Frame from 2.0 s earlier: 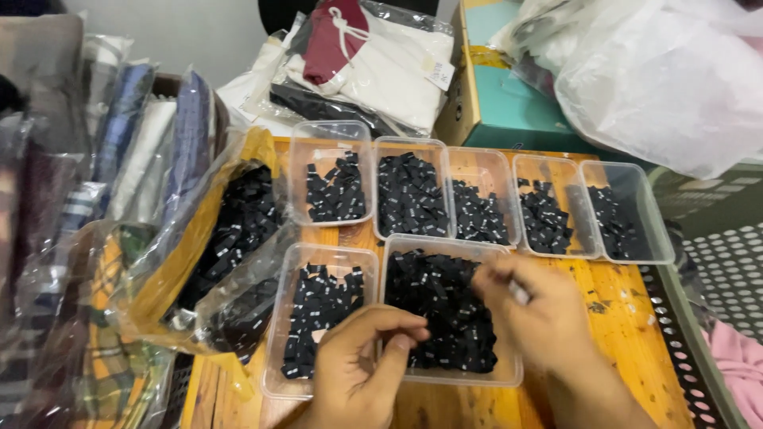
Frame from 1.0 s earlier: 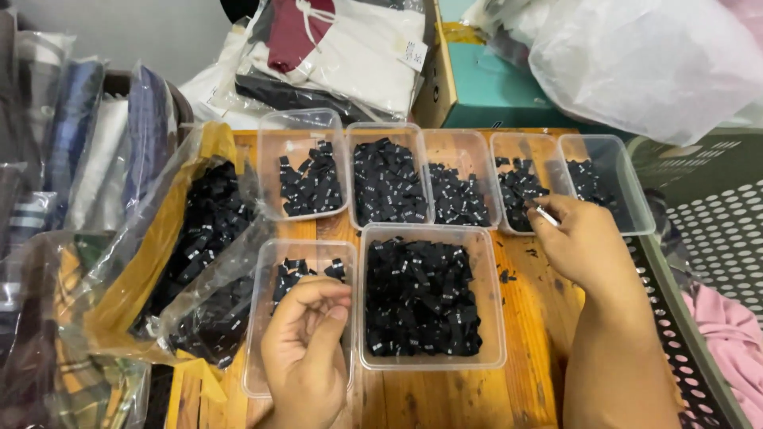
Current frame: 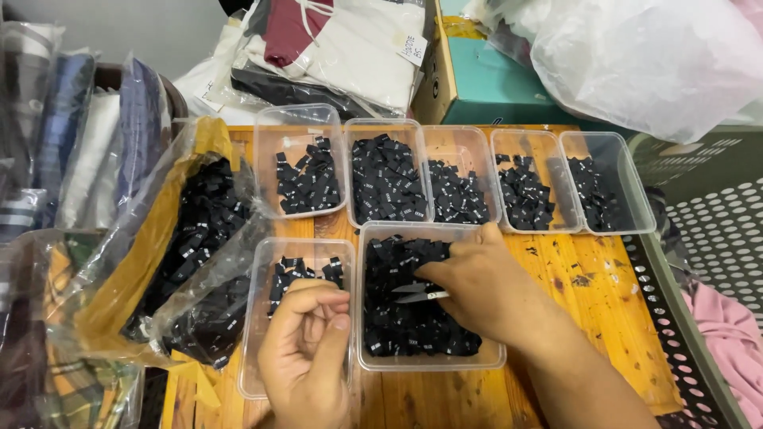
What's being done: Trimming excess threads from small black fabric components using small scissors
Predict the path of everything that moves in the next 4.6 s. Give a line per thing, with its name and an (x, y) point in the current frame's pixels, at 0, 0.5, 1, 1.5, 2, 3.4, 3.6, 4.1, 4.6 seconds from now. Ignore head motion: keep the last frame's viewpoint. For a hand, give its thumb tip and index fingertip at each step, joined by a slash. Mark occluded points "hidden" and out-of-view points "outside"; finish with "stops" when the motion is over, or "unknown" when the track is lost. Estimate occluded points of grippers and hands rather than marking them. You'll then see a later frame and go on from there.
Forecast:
small metal thread snips: (423, 294) (446, 276) (450, 284) (457, 280) (419, 300) (416, 318) stops
small black fabric label: hidden (419, 279) (411, 306) (386, 303) (378, 306) (388, 319) (388, 321) (392, 324) (392, 327)
left hand: (346, 314)/(348, 301) (348, 317)/(352, 302) (405, 324)/(401, 296) (391, 316)/(383, 296) (376, 311)/(384, 309) (389, 324)/(392, 326) (390, 325)/(391, 328) (393, 328)/(394, 334) (394, 329)/(398, 332)
right hand: (446, 296)/(419, 275) (423, 287)/(419, 284) (417, 300)/(409, 297) (442, 288)/(427, 270) (429, 316)/(417, 289) (423, 330)/(416, 317) (424, 332)/(414, 319) (430, 333)/(416, 319) (428, 337)/(411, 323)

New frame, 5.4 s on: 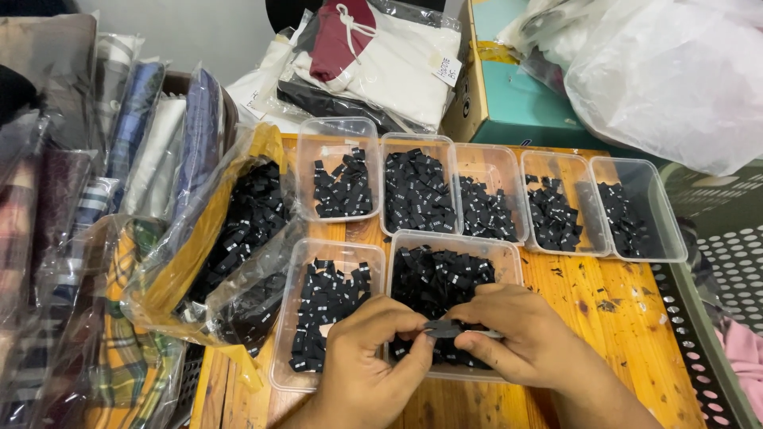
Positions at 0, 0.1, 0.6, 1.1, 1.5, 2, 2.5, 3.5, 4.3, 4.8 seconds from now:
right hand: (463, 340)/(442, 328) (460, 340)/(440, 328) (469, 329)/(452, 313) (461, 332)/(445, 321) (462, 337)/(443, 320) (460, 337)/(444, 320) (459, 336)/(443, 324) (462, 337)/(440, 325) (460, 339)/(447, 326) (462, 337)/(448, 327)

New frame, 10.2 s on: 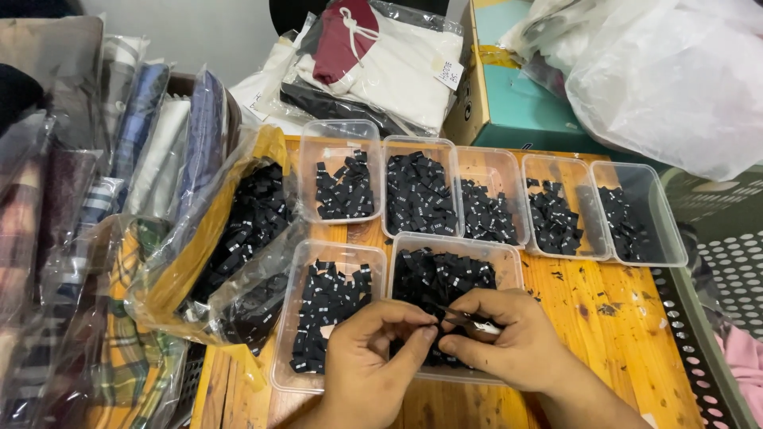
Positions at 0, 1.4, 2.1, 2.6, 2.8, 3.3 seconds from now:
small metal thread snips: (472, 322) (450, 303) (424, 320) stops
small black fabric label: (439, 325) (416, 314) (404, 304) stops
left hand: (432, 330)/(429, 321) (411, 318)/(407, 313) (404, 314)/(397, 295) (408, 320)/(397, 299) stops
right hand: (443, 342)/(446, 325) (461, 321)/(456, 331) (435, 337)/(426, 343) (433, 336)/(423, 340) stops

